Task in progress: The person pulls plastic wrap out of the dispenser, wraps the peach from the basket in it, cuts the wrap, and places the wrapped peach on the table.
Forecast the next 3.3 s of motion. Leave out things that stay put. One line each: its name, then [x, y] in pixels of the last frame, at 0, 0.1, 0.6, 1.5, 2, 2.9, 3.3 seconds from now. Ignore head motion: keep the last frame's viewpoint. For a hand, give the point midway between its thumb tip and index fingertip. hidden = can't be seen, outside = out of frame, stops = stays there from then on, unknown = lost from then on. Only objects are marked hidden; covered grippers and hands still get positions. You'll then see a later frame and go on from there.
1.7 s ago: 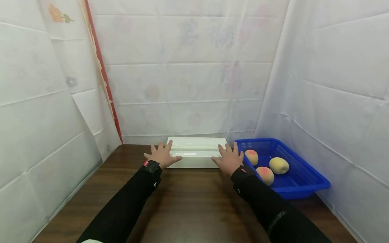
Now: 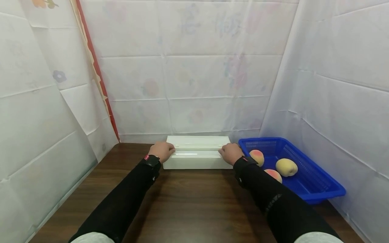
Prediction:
left hand: [170, 152] [170, 153] [169, 152] [176, 154] [180, 155] [177, 149] [171, 148]
right hand: [217, 154] [217, 155] [219, 152] [219, 145] [219, 144] [221, 142] [223, 142]

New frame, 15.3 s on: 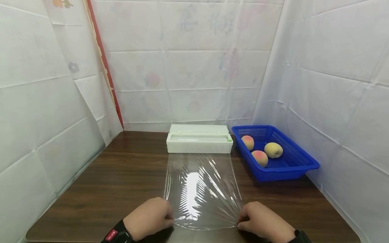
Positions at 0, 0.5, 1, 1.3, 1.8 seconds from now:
left hand: [162, 227] [167, 228] [181, 180] [182, 171] [179, 169]
right hand: [234, 230] [242, 229] [228, 193] [226, 185] [240, 155]

